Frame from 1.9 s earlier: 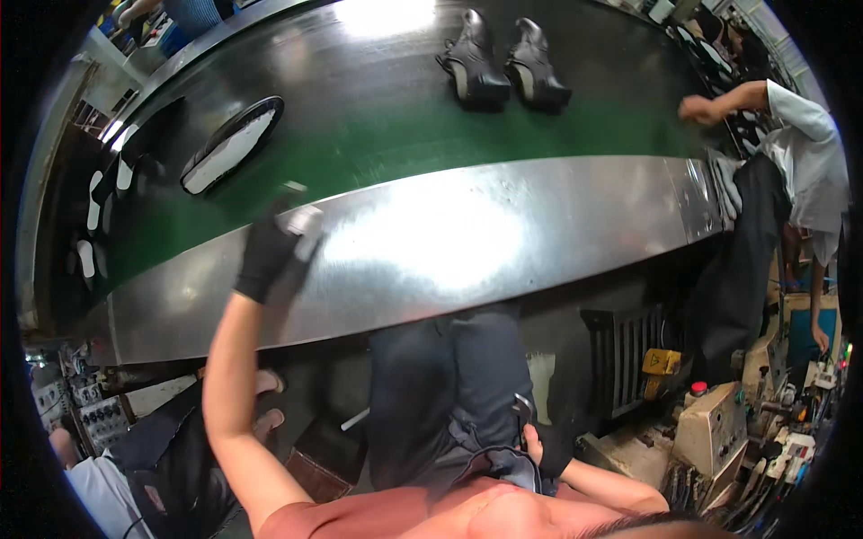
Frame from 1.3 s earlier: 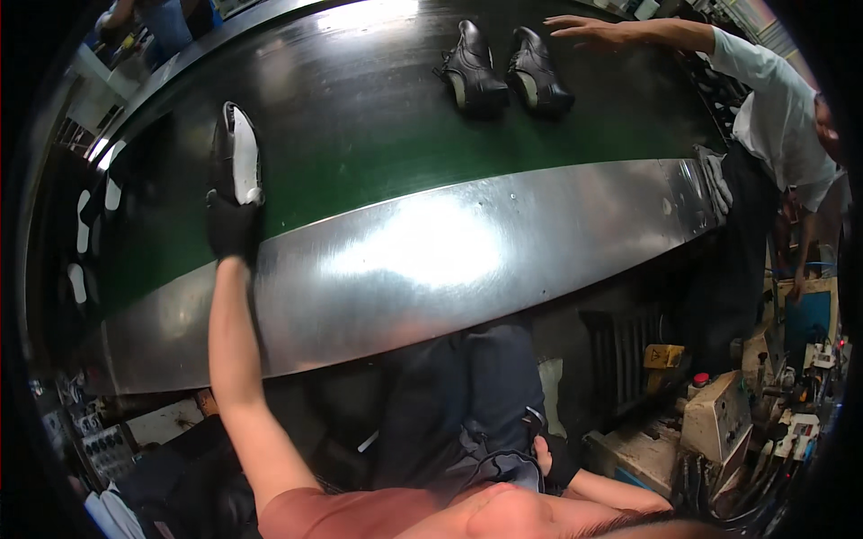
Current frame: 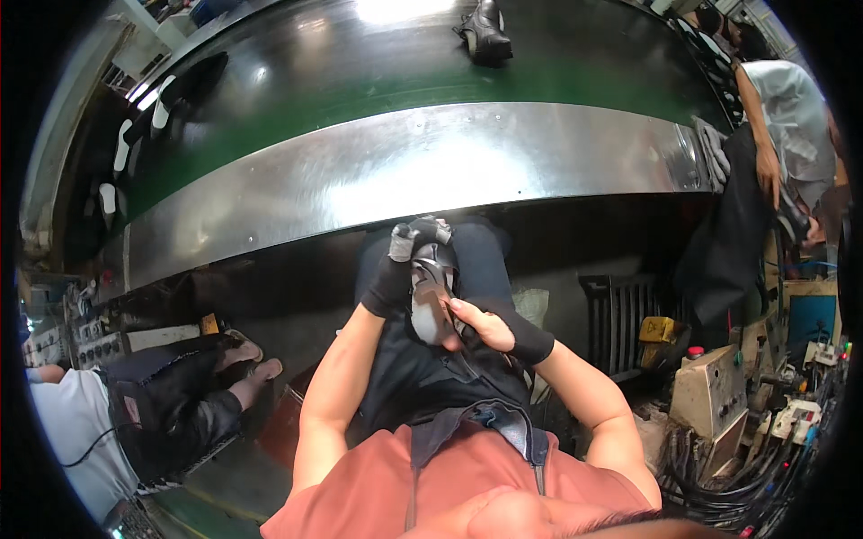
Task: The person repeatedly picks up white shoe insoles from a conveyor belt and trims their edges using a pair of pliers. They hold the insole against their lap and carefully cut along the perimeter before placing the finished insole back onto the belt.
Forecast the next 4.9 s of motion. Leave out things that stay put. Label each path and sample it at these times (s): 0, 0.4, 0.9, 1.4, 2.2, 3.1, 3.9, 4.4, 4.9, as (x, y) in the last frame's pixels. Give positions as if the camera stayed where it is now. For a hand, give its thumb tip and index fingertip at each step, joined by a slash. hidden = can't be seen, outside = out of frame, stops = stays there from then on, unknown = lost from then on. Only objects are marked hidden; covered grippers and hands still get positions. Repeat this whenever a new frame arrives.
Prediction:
black leather shoe with white insole: (433, 286) (422, 305) (436, 350) (438, 296) (441, 289) (438, 306) (402, 325) (451, 284) (436, 280)
metal pliers: (440, 286) (435, 355) (444, 315) (454, 269) (447, 288) (478, 317) (506, 323) (484, 325) (454, 319)
left hand: (402, 230)/(445, 239) (361, 288)/(421, 266) (407, 333)/(426, 297) (426, 295)/(418, 272) (448, 314)/(409, 280) (416, 339)/(420, 322) (370, 382)/(356, 340) (436, 327)/(417, 298) (427, 317)/(416, 297)
right hand: (453, 304)/(438, 322) (436, 370)/(440, 369) (459, 398)/(467, 397) (468, 271)/(469, 296) (466, 297)/(489, 293) (487, 333)/(497, 349) (517, 345)/(527, 359) (503, 341)/(510, 348) (472, 326)/(488, 313)

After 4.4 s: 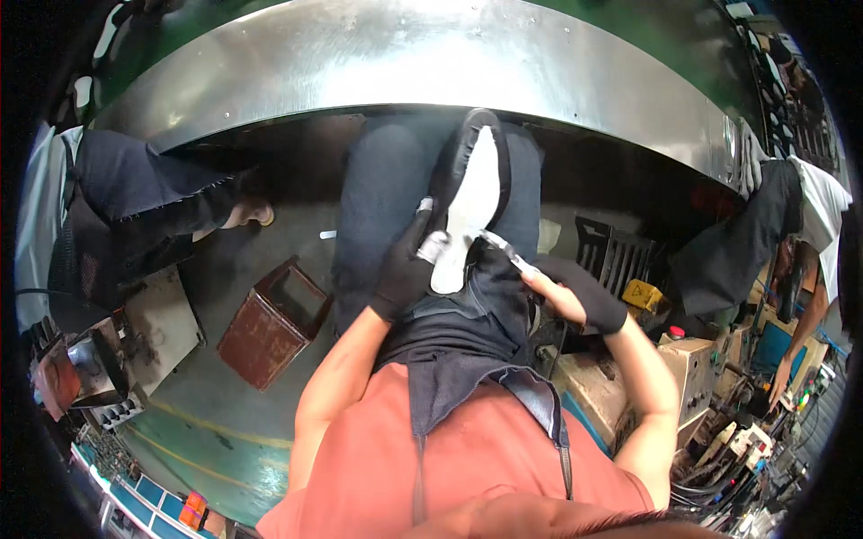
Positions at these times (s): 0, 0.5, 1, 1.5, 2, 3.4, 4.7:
black leather shoe with white insole: (471, 197) (445, 188) (452, 186) (469, 196) (456, 190) (440, 207) outside
metal pliers: (504, 252) (467, 237) (421, 356) (492, 207) (440, 288) (514, 256) (515, 259)
left hand: (445, 243)/(426, 205) (429, 228)/(418, 203) (440, 209)/(433, 178) (442, 187)/(441, 178) (457, 188)/(446, 169) (456, 242)/(415, 156) outside
right hand: (525, 277)/(525, 284) (490, 251)/(507, 238) (455, 352)/(471, 322) (516, 227)/(534, 228) (477, 306)/(500, 280) (510, 282)/(501, 289) (518, 273)/(513, 294)

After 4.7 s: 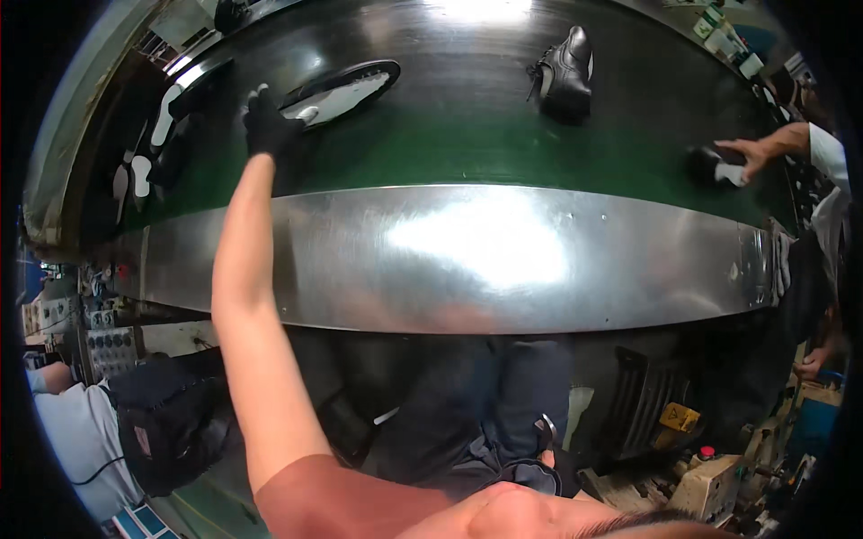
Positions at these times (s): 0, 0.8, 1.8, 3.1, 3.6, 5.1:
black leather shoe with white insole: (337, 94) (358, 146) (487, 441) (471, 486) (472, 479) (497, 402)
metal pliers: (546, 433) (543, 420) (492, 414) (491, 486) (497, 472) (505, 412)
left hand: (317, 110)/(276, 91) (316, 221)/(307, 189) (465, 373)/(514, 383) (476, 492)/(483, 469) (466, 467)/(481, 455) (498, 426)/(462, 389)
right hand: (546, 447)/(541, 461) (539, 440)/(530, 452) (505, 437)/(494, 452) (481, 502)/(479, 481) (495, 489)/(493, 486) (519, 426)/(543, 416)

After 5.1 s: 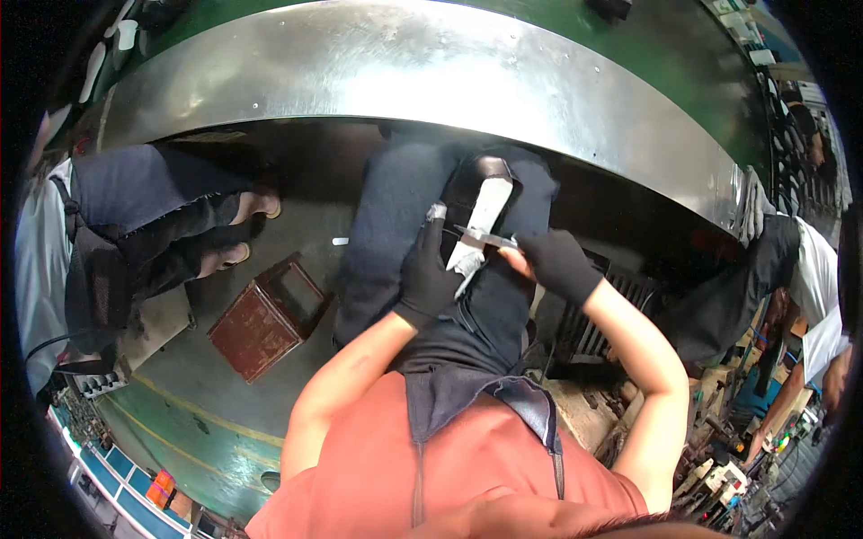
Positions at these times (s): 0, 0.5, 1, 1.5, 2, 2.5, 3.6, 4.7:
metal pliers: (485, 239) (503, 230) (491, 289) (473, 290) (518, 306) (479, 274) (486, 256) (496, 273)
left hand: (475, 259)/(438, 211) (463, 212)/(441, 177) (425, 274)/(434, 267) (463, 307)/(437, 249) (465, 268)/(442, 220) (465, 282)/(438, 232) (446, 221)/(453, 213) (487, 227)/(469, 196)
right hand: (502, 252)/(525, 250) (524, 248)/(546, 255) (500, 310)/(504, 322) (494, 313)/(508, 305) (525, 335)/(527, 340) (500, 288)/(519, 279) (506, 279)/(518, 281) (509, 313)/(510, 318)

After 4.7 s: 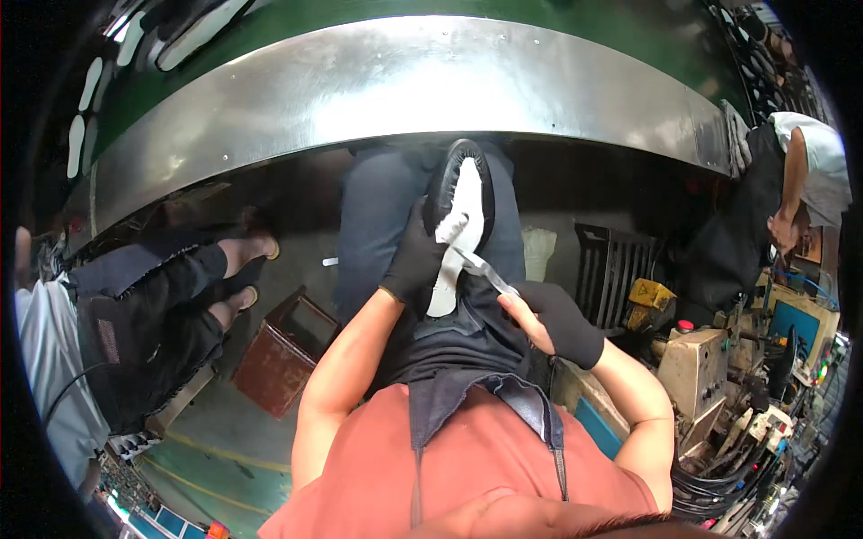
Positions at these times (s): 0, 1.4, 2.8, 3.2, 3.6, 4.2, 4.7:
black leather shoe with white insole: (460, 222) outside stops
black leather shoe with white insole: (204, 32) (204, 32) (362, 192) (467, 231) (458, 237) (450, 302) (448, 241)
metal pliers: (481, 268) hidden (530, 260) (490, 255) (443, 236) (453, 269) (460, 295)
left hand: (466, 224)/(444, 198) (355, 167)/(350, 140) (347, 186)/(341, 128) (452, 175)/(479, 171) (409, 172)/(466, 190) (462, 346)/(482, 285) (418, 238)/(460, 237)

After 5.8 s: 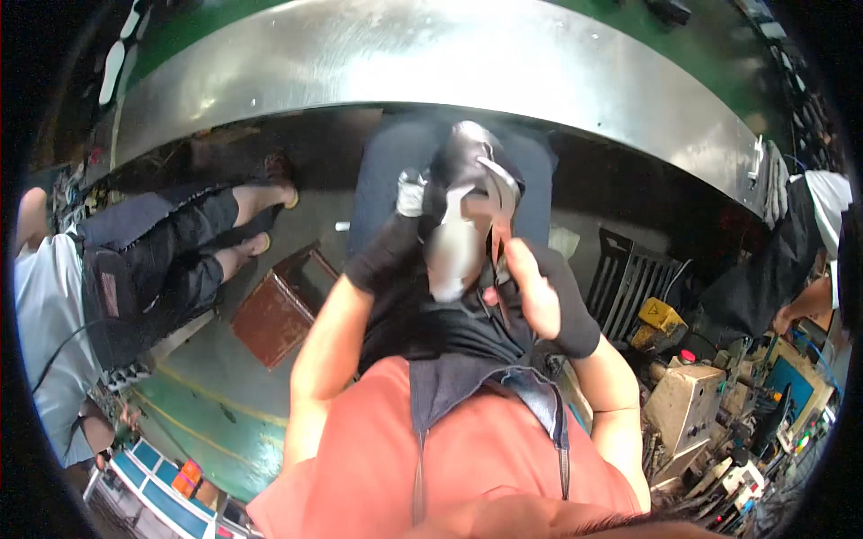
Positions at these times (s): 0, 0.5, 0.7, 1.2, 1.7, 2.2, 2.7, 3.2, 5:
black leather shoe with white insole: (464, 213) (477, 218) (475, 215) (462, 213) (475, 219) (474, 219) (491, 210) (487, 203) (480, 209)
metal pliers: (496, 202) (494, 220) (486, 212) (500, 196) (496, 278) (474, 274) (517, 278) (482, 260) (424, 348)
left hand: (437, 209)/(444, 190) (477, 247)/(438, 197) (472, 239)/(437, 193) (457, 195)/(431, 160) (440, 253)/(446, 256) (466, 300)/(444, 243) (474, 247)/(448, 196) (473, 271)/(439, 214) (459, 190)/(460, 174)
right hand: (503, 247)/(484, 269) (512, 238)/(533, 245) (504, 230)/(530, 231) (525, 219)/(556, 216) (506, 302)/(507, 314) (493, 298)/(514, 288) (525, 312)/(526, 324) (503, 275)/(524, 266) (472, 325)/(494, 304)

